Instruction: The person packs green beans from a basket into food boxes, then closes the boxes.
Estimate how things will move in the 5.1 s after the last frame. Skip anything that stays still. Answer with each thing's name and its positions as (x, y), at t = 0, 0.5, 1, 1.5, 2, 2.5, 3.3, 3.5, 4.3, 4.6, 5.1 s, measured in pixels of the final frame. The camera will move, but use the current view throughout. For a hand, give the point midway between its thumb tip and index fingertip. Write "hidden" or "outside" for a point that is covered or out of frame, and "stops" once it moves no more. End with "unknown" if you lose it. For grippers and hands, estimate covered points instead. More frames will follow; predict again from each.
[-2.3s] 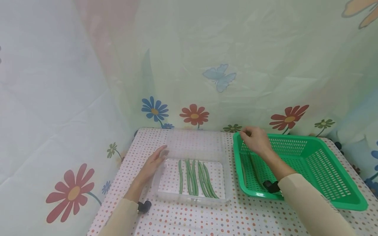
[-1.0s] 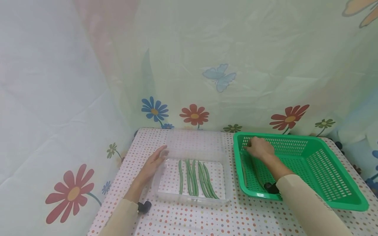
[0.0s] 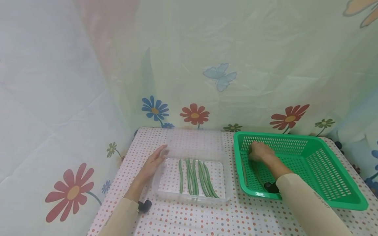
green bean: (255, 172) (255, 168) (253, 164) (252, 159) (246, 155) (239, 153) (222, 153) (218, 156) (209, 170) (208, 175) (213, 178)
right hand: (259, 155) (260, 152) (257, 149) (252, 140) (248, 130) (238, 128) (226, 134) (222, 137) (214, 151) (213, 157) (217, 161)

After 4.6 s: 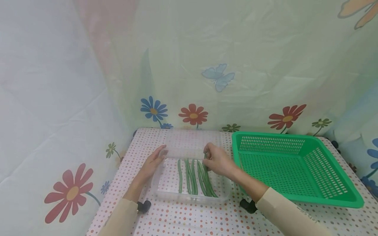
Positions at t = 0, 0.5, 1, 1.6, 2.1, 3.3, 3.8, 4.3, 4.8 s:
right hand: (212, 157) (216, 161) (218, 166) (213, 165) (213, 159) (234, 136) (245, 137) (252, 147) (249, 151)

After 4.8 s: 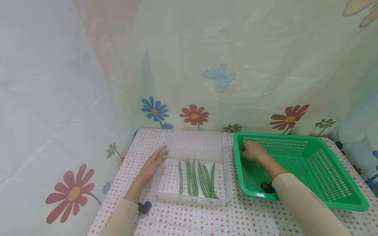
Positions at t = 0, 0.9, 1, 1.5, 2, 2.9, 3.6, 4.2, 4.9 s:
green bean: (244, 172) (244, 173) (244, 173) (247, 172) (249, 170) (248, 162) (237, 156) (222, 160) (216, 175)
right hand: (251, 152) (251, 156) (251, 156) (252, 157) (252, 155) (250, 138) (241, 131) (226, 140) (220, 158)

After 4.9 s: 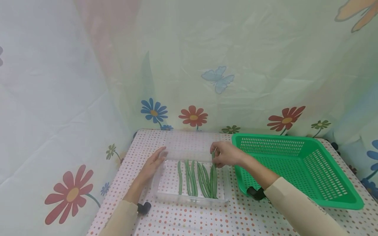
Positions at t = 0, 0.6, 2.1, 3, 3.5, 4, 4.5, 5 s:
green bean: (215, 175) (217, 179) (219, 182) stops
left hand: (173, 152) (172, 152) (173, 152) (173, 152) (175, 150) (178, 140) (176, 141) (175, 144)
right hand: (219, 158) (222, 165) (222, 162) (226, 145) (234, 138) (231, 138) (226, 146) (224, 147)

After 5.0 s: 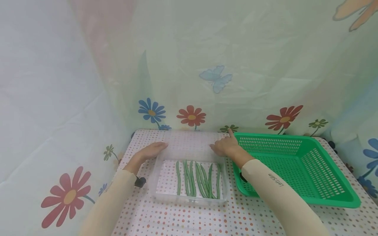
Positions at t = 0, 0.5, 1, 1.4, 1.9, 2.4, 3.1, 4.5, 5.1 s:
translucent plastic box lid: (191, 145) (191, 145) (192, 144) (191, 143) (191, 141) (190, 137) (185, 129) (186, 140) (185, 156)
left hand: (174, 144) (175, 144) (176, 143) (173, 143) (175, 140) (174, 136) (166, 126) (160, 117) (166, 131)
right hand: (223, 147) (218, 147) (219, 147) (220, 147) (217, 146) (218, 143) (218, 130) (222, 116) (222, 132)

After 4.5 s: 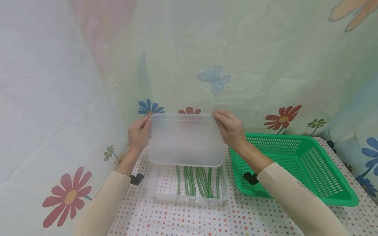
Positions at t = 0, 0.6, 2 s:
translucent plastic box lid: (186, 140) (185, 156) (188, 173)
left hand: (160, 118) (166, 131) (169, 149)
right hand: (221, 116) (221, 131) (222, 151)

